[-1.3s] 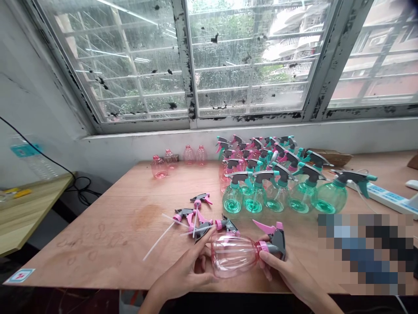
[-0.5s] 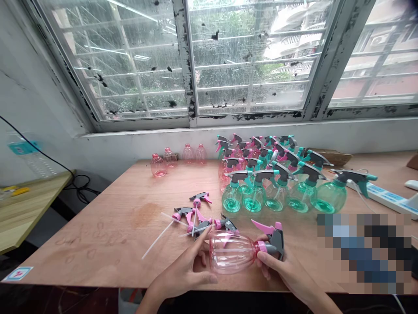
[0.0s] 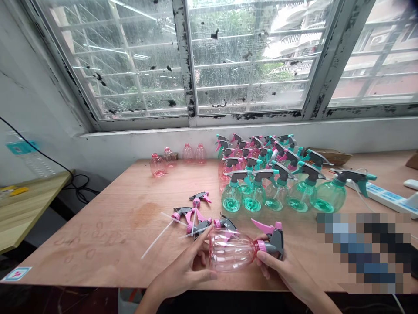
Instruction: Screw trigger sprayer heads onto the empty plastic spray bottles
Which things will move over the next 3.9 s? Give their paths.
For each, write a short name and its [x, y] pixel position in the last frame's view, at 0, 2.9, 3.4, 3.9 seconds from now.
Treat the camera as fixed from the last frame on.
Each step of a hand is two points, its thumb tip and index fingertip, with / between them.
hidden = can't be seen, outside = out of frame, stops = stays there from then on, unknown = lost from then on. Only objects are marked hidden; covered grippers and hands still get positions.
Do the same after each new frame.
right hand: [258, 249]/[256, 242] [263, 257]/[263, 250] [263, 256]/[263, 253] [263, 260]/[261, 255]

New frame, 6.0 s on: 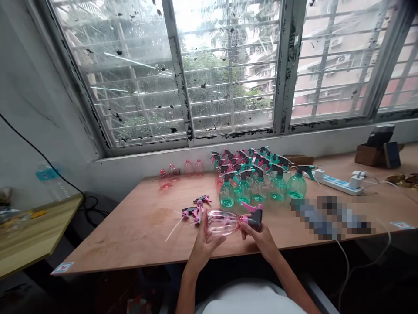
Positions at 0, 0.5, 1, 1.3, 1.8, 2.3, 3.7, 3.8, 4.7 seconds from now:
left hand: [224, 235]/[206, 207] [224, 227]/[209, 205] [227, 232]/[209, 205] [226, 231]/[210, 205] [221, 224]/[210, 204] [223, 223]/[216, 206] [229, 232]/[210, 208] stops

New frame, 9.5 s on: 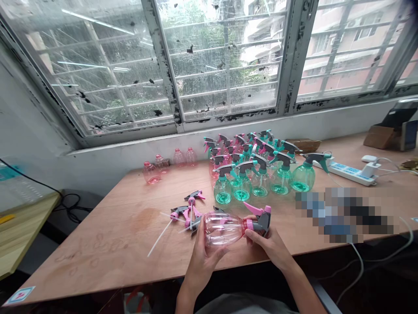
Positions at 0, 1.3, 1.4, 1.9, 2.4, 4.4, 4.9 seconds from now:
clear pink plastic bottle: [223, 229] [224, 231] [224, 231] [223, 233] [222, 238] hidden [173, 183]
pink and grey trigger sprayer head: [261, 222] [266, 225] [264, 223] [261, 222] [261, 224] hidden [192, 181]
left hand: [226, 243]/[204, 214] [227, 246]/[209, 213] [227, 245]/[207, 212] [225, 248]/[203, 213] [223, 254]/[203, 215] unknown
right hand: [246, 229]/[245, 221] [253, 235]/[248, 239] [251, 234]/[249, 242] [247, 233]/[247, 233] [247, 236]/[247, 233] unknown

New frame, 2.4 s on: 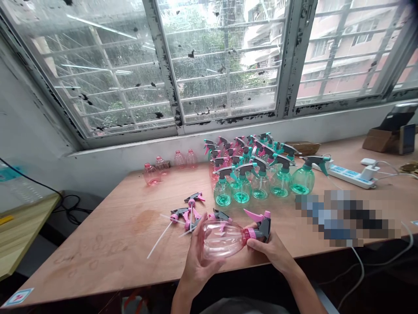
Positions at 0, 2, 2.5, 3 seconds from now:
clear pink plastic bottle: [222, 240] hidden [176, 163] [193, 154]
pink and grey trigger sprayer head: [261, 227] hidden [189, 150] [192, 143]

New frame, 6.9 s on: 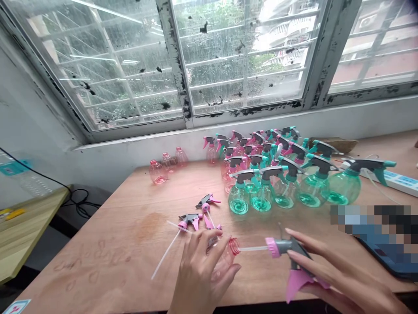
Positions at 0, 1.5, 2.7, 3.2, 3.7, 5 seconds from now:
clear pink plastic bottle: [221, 260] [238, 240] [245, 243] [253, 259] [251, 254] [250, 255]
pink and grey trigger sprayer head: [294, 257] [288, 246] [294, 242] [301, 246] stops
left hand: [233, 263]/[234, 239] [234, 248]/[217, 222] [232, 258]/[223, 224] [250, 286]/[229, 227] [249, 283]/[226, 226] [245, 288]/[220, 225]
right hand: [306, 282]/[283, 260] [278, 248]/[267, 235] [279, 251]/[274, 243] [283, 256]/[281, 248] [283, 250]/[279, 243] [283, 250]/[278, 244]

